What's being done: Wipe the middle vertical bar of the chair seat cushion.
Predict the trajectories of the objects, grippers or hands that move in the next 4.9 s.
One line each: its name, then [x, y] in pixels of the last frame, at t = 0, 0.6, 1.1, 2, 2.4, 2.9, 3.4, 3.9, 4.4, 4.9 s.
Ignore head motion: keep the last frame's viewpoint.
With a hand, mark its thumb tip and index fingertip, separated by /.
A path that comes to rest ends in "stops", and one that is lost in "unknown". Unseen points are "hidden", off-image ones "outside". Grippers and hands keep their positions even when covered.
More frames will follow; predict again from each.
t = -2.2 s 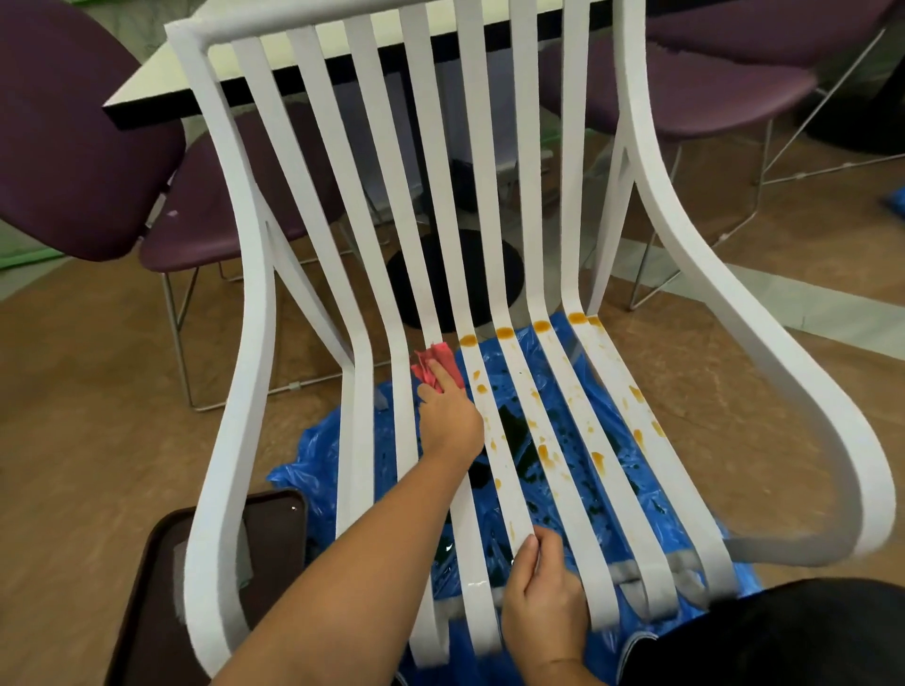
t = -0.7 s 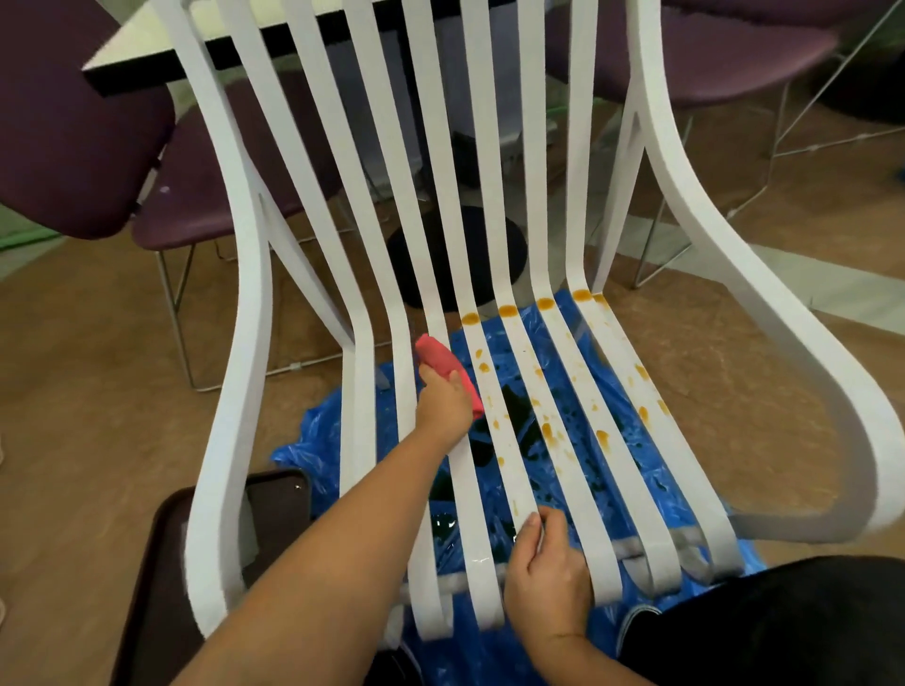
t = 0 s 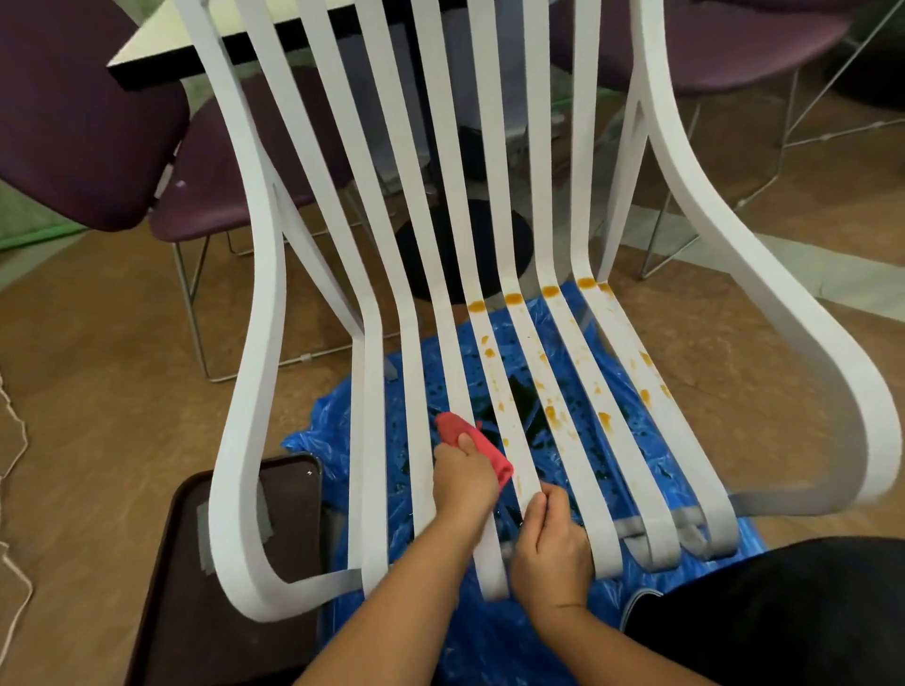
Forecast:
red cleaning cloth: [474, 446] [451, 322] [451, 322] [478, 455] [478, 461] [454, 343] [447, 310] [469, 423] [473, 513] [471, 540]
left hand: [458, 433]/[467, 449] [450, 346]/[448, 341] [442, 328]/[418, 311] [464, 464]/[440, 430] [463, 450]/[456, 461] [458, 357]/[453, 360] [436, 314]/[417, 318] [457, 417]/[454, 422] [456, 490]/[458, 492] [491, 544]/[469, 505]
right hand: [540, 495]/[529, 498] [536, 499]/[527, 493] [536, 501]/[527, 495] [541, 498]/[531, 505] [541, 496]/[530, 509] [537, 499]/[526, 495] [541, 492]/[525, 493] [539, 496]/[531, 501] [539, 490]/[534, 509] [511, 525]/[511, 528]

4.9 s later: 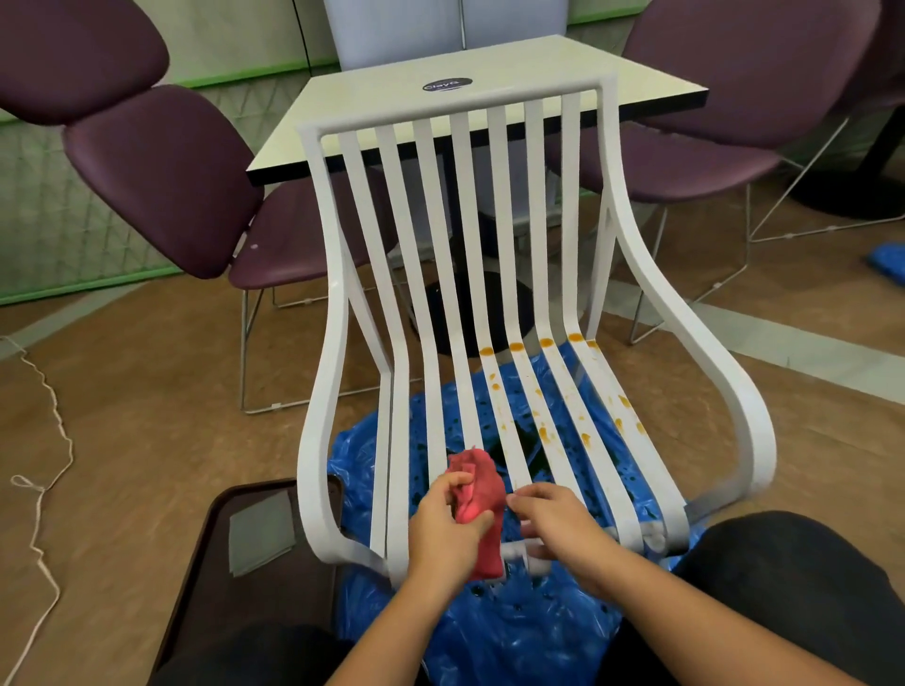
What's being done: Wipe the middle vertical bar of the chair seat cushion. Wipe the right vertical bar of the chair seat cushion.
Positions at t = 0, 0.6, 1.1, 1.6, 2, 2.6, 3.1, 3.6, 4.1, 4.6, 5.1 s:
red cleaning cloth: [478, 506] [526, 475] [496, 494] [504, 487] [496, 439] [495, 411] [481, 353] [478, 347] [491, 402] [509, 475] [491, 407]
left hand: [493, 512]/[478, 479] [526, 538]/[513, 474] [436, 491]/[439, 470] [460, 454]/[436, 437] [458, 454]/[436, 436] [447, 453]/[433, 429] [449, 450]/[434, 425] [446, 450]/[434, 425] [446, 453]/[434, 428] stops
right hand: [508, 495]/[508, 502] [521, 498]/[527, 479] [495, 522]/[510, 473] [505, 472]/[537, 476] [493, 433]/[520, 432] [486, 431]/[507, 380] [477, 380]/[493, 326] [472, 356]/[500, 335] [490, 429]/[514, 389] [500, 487]/[535, 443] [484, 421]/[517, 385]

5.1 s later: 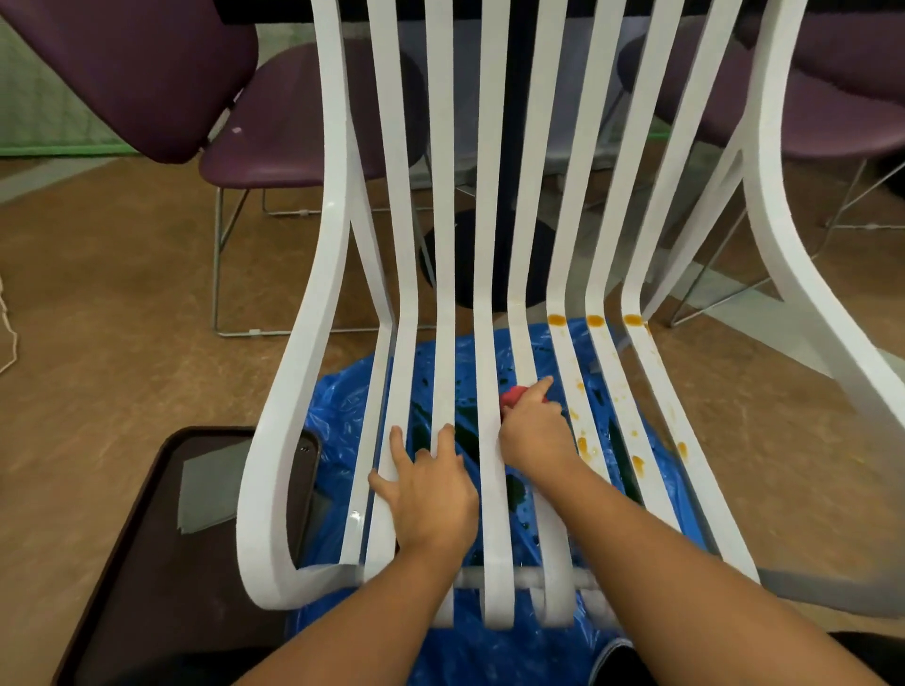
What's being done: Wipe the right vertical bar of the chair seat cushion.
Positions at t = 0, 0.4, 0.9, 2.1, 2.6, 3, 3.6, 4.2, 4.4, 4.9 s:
red cleaning cloth: [518, 397] [509, 323] [511, 313] [512, 331] [529, 452] [527, 430] [527, 417] [544, 568] [543, 568] [550, 524]
left hand: [454, 451]/[446, 424] [455, 457]/[447, 424] [454, 453]/[446, 423] [455, 454]/[454, 432] [454, 454]/[451, 432] [453, 454]/[452, 432] [453, 451]/[450, 435] [463, 474]/[463, 457] [473, 529]/[485, 482] [491, 581]/[503, 560]
right hand: [506, 414]/[555, 375] [503, 352]/[538, 312] [496, 325]/[522, 325] [497, 358]/[533, 341] [517, 466]/[542, 462] [495, 425]/[546, 443] [506, 427]/[542, 427] [522, 578]/[571, 546] [522, 569]/[567, 547] [544, 518]/[560, 518]

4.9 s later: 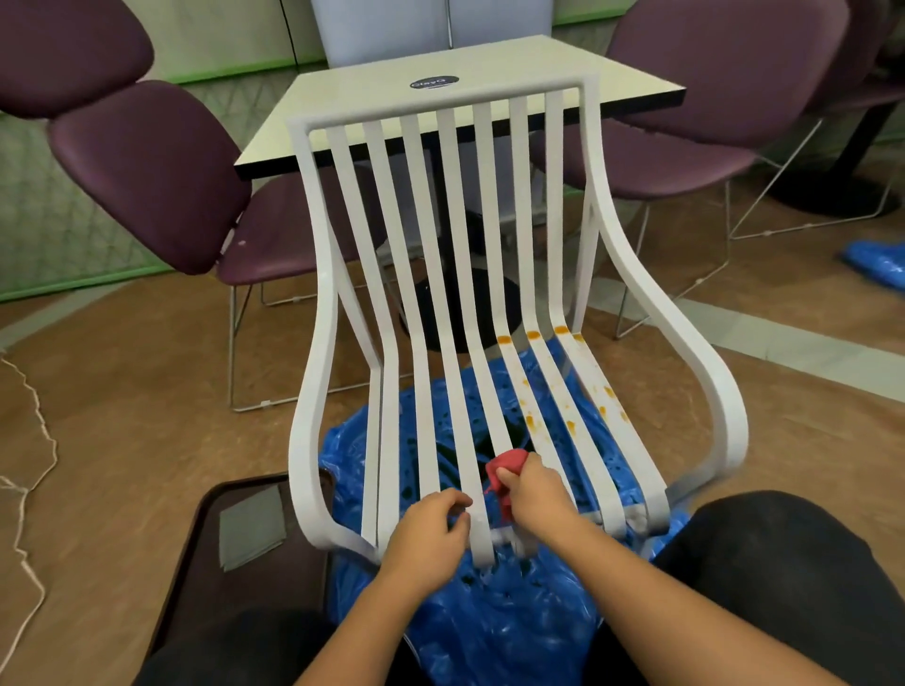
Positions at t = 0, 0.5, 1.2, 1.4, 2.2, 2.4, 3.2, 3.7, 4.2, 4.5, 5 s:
red cleaning cloth: [508, 474] [534, 480] [474, 487] [472, 495] [479, 480] [476, 480] [487, 487] [543, 496] [544, 459] [532, 441] [510, 376]
left hand: [465, 510]/[474, 497] [511, 482]/[513, 468] [458, 458]/[474, 460] [451, 442]/[465, 447] [432, 461]/[424, 447] [437, 454]/[424, 426] [446, 467]/[442, 466] [506, 455]/[514, 462] [522, 430]/[511, 420] [468, 436]/[460, 423] [467, 433]/[458, 418]
right hand: [501, 468]/[516, 470] [516, 438]/[510, 451] [485, 481]/[478, 458] [486, 471]/[486, 478] [513, 428]/[487, 429] [496, 463]/[499, 448] [488, 481]/[490, 459] [544, 450]/[546, 456] [547, 497]/[547, 456] [546, 482]/[550, 427] [502, 405]/[521, 364]

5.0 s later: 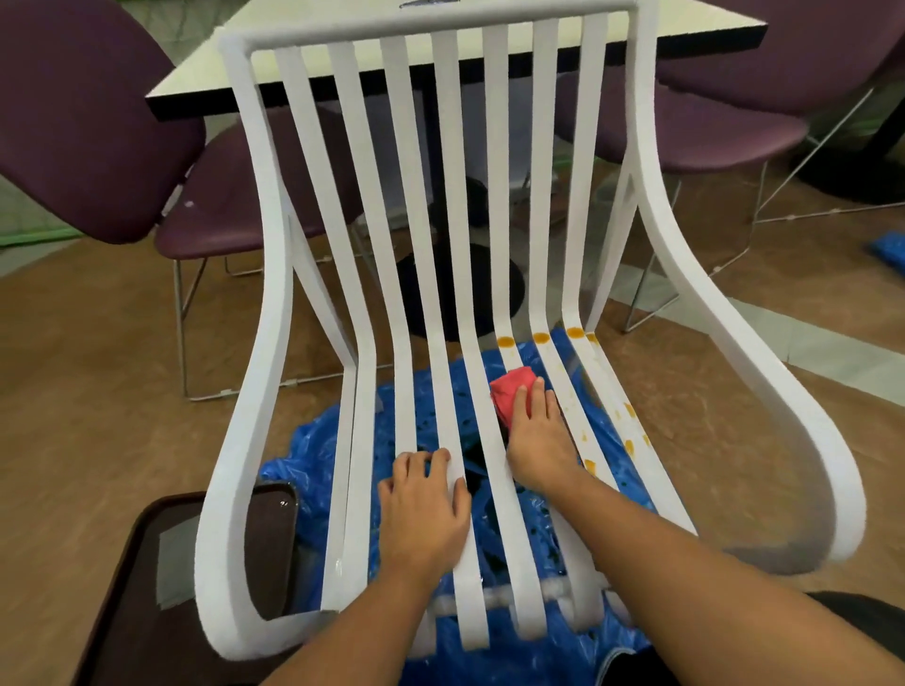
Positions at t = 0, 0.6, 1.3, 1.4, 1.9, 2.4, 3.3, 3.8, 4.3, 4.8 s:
red cleaning cloth: [515, 395] [500, 340] [502, 336] [505, 340] [457, 295] [476, 332] [504, 326] [484, 328] [456, 390] [477, 356]
right hand: [503, 431]/[530, 380] [503, 389]/[512, 332] [500, 385]/[510, 331] [496, 384]/[513, 336] [477, 352]/[467, 291] [487, 346]/[484, 327] [499, 369]/[515, 324] [490, 370]/[490, 328] [482, 400]/[475, 385] [486, 369]/[480, 358]

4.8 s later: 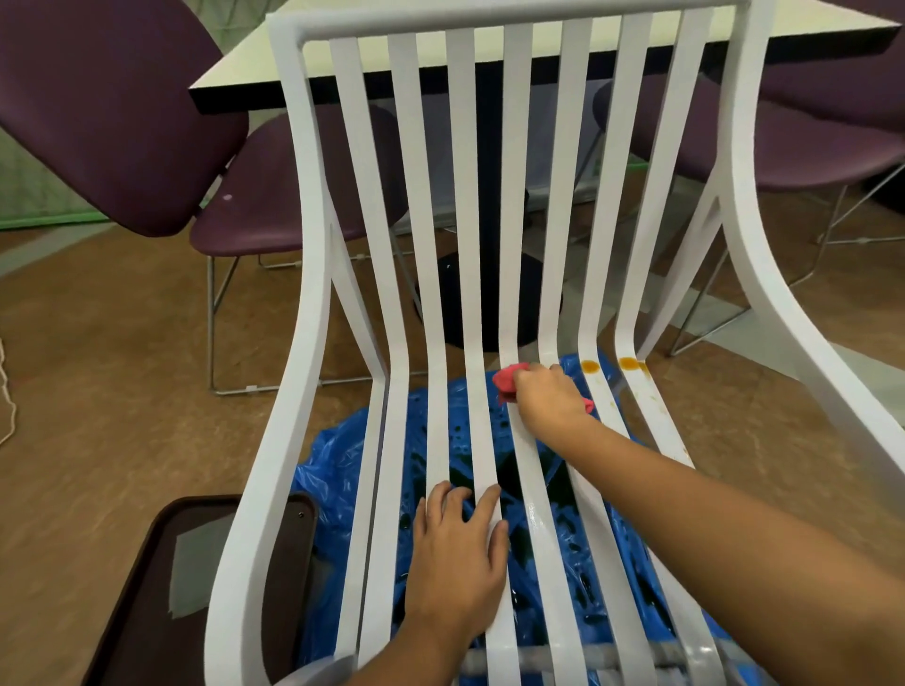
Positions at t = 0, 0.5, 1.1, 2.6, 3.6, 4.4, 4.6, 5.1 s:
red cleaning cloth: [518, 383] [546, 381] [509, 382] [584, 489] [570, 453] [675, 581] [668, 556] [627, 449]
right hand: [527, 399]/[521, 385] [552, 418]/[551, 393] [531, 418]/[513, 385] [604, 538]/[582, 495] [573, 500]/[568, 469] [673, 656]/[674, 584] [658, 616]/[667, 550] [605, 459]/[625, 452]

